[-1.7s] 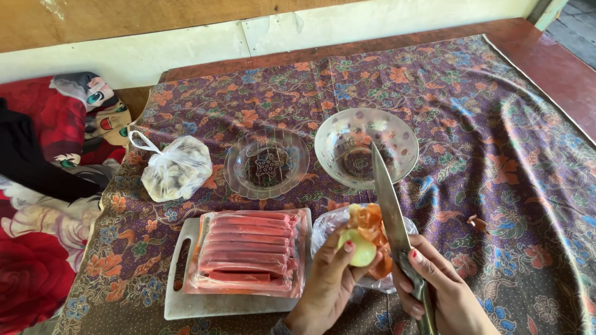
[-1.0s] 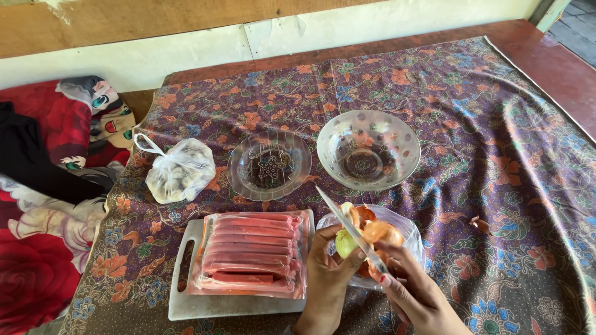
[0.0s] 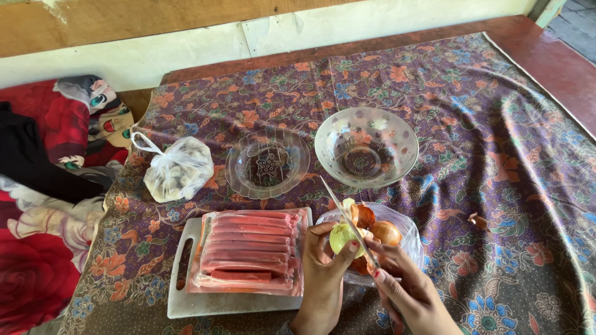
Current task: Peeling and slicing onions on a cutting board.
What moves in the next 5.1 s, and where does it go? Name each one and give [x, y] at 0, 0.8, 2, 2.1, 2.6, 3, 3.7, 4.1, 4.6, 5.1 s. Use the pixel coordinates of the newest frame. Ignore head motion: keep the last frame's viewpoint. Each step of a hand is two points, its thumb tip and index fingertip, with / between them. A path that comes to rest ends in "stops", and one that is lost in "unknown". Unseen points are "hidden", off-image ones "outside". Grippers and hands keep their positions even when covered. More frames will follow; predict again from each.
kitchen knife: [365, 248] [393, 252] [397, 240] [395, 242] [383, 246] [365, 259] [362, 257] [380, 248] [363, 258] [382, 248]
small onion: [346, 240] [348, 236] [343, 238] [331, 235] [339, 241] stops
left hand: [356, 244]/[338, 226] [357, 251]/[344, 220] [362, 257]/[342, 224] [350, 248]/[327, 224] [358, 253]/[336, 225] [353, 251]/[331, 228] [356, 255]/[328, 235] [349, 252]/[330, 232] [354, 254]/[332, 234] [347, 251]/[332, 230]
right hand: [380, 273]/[367, 242] [399, 261]/[389, 234] [410, 253]/[391, 232] [411, 262]/[383, 242] [396, 259]/[379, 237] [378, 278]/[365, 235] [376, 282]/[363, 247] [390, 262]/[379, 244] [378, 285]/[368, 257] [394, 265]/[381, 239]

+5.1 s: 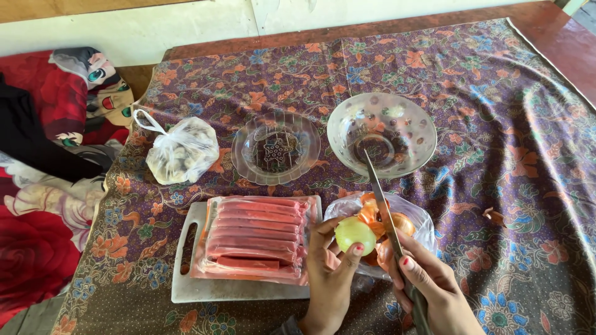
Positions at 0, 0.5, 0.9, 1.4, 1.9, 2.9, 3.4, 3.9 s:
kitchen knife: [394, 243] [381, 255] [392, 244] [376, 257] [443, 227] [432, 219] [454, 223] [401, 254]
small onion: [355, 236] [363, 233] [362, 236] [300, 187] [280, 158] stops
small onion: [399, 227] [399, 227] [399, 227] [399, 227] [399, 227] [404, 226] [399, 228] [378, 225]
left hand: [360, 245]/[343, 222] [372, 252]/[350, 211] [379, 259]/[359, 218] [317, 199]/[287, 164] [286, 169]/[279, 141] [420, 236]/[381, 210] [415, 248]/[393, 208] [385, 254]/[382, 206]
right hand: [407, 261]/[393, 233] [395, 277]/[385, 227] [407, 259]/[390, 235] [388, 262]/[371, 249] [445, 235]/[435, 204] [431, 242]/[432, 219] [462, 243]/[447, 201] [416, 275]/[411, 220]

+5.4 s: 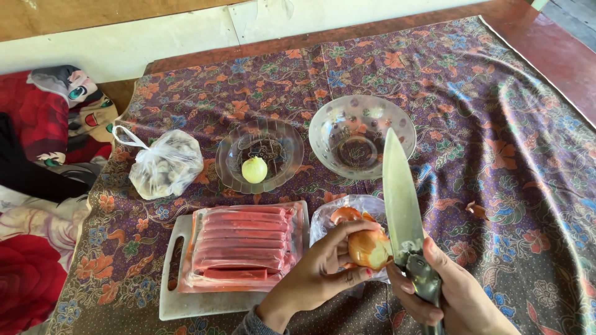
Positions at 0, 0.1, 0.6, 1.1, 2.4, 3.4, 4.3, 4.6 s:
kitchen knife: [407, 233] [405, 233] [421, 224] [426, 217] [392, 237] [390, 239] [394, 239] [414, 241]
small onion: [369, 248] [369, 248] [362, 230] [362, 237] [343, 225] [371, 246] [376, 255] [370, 269]
left hand: [371, 277]/[374, 226] [371, 278]/[375, 228] [363, 271]/[357, 209] [375, 263]/[360, 218] [354, 246]/[343, 205] [379, 263]/[367, 227] [383, 278]/[377, 234] [362, 294]/[379, 242]
right hand: [432, 241]/[400, 272] [427, 245]/[390, 224] [440, 228]/[409, 213] [437, 221]/[424, 232] [405, 248]/[382, 222] [403, 257]/[393, 243] [409, 253]/[403, 250] [438, 245]/[395, 262]

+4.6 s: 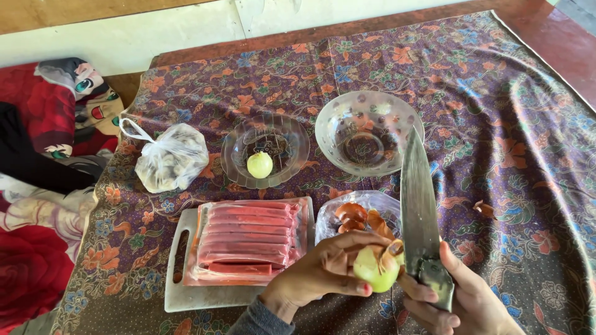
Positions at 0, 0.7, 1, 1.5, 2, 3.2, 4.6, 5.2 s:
kitchen knife: [422, 240] [394, 242] [389, 242] [393, 235] [395, 246] [444, 222] [483, 217] [475, 203]
small onion: [376, 267] [364, 239] [360, 232] [366, 235] [366, 235] [275, 145] stops
clear plastic bag of onion peels: [369, 233] [369, 233] [369, 233] [369, 233] [369, 233] [369, 233] [409, 234] [408, 235]
left hand: [368, 293]/[386, 241] [363, 261]/[367, 218] [375, 253]/[362, 214] [375, 264]/[371, 215] [368, 258]/[359, 197] [301, 172]/[298, 166] [199, 235]/[199, 240] [211, 248]/[214, 249]
right hand: [447, 244]/[402, 261] [407, 256]/[386, 234] [403, 259]/[384, 236] [401, 238]/[387, 212] [408, 255]/[384, 222] [429, 241]/[435, 196] [467, 223]/[477, 190] [464, 223]/[479, 190]

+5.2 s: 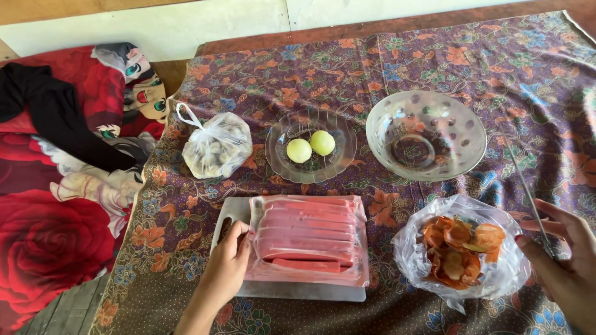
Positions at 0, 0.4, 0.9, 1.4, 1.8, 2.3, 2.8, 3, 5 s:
kitchen knife: [540, 223] [538, 220] [578, 225] [567, 218] [522, 238] [520, 234] outside outside hidden
pack of red sausages: [305, 239] [310, 236] [404, 111] [415, 133] [403, 141] stops
white cutting board: [291, 248] [291, 248] [291, 248] [291, 248] [291, 248] [278, 251] [355, 234] [372, 241] [390, 258]
clear plastic bag of onion peels: [460, 248] [460, 248] [460, 248] [460, 248] [460, 248] [459, 253] [537, 238] [547, 238] [555, 242]
left hand: [251, 241]/[253, 243] [246, 233]/[255, 231] [330, 95]/[338, 90] [351, 122]/[366, 119] [229, 219]/[221, 205] [213, 244]/[206, 245] [268, 216]/[275, 223] [280, 227]/[285, 236] [337, 274]/[339, 267]
right hand: [526, 244]/[546, 209] [524, 246]/[546, 209] [555, 248]/[579, 212] [547, 248]/[568, 212] [505, 251]/[528, 216] [507, 254]/[518, 218] [591, 247]/outside outside unknown

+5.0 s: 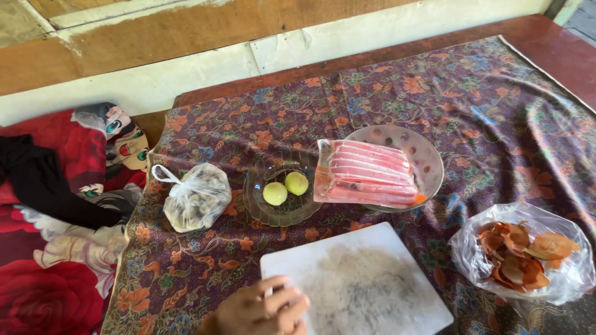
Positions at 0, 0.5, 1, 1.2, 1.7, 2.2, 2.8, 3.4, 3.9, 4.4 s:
kitchen knife: hidden hidden hidden [450, 273] [399, 280] [393, 295] [384, 297] [375, 297] [379, 284] [379, 278]
small onion: [275, 194] [275, 194] [275, 194] [270, 192] [323, 255] [341, 275] [350, 268] [351, 266] [356, 263] [358, 262]
left hand: [304, 313]/[303, 307] [272, 290]/[277, 280] [274, 219]/[275, 200] [263, 202]/[274, 180] [330, 273]/[315, 239] [348, 295]/[338, 257] [354, 288]/[334, 250] [357, 282]/[336, 259] [363, 277]/[342, 254] [365, 275]/[346, 254]

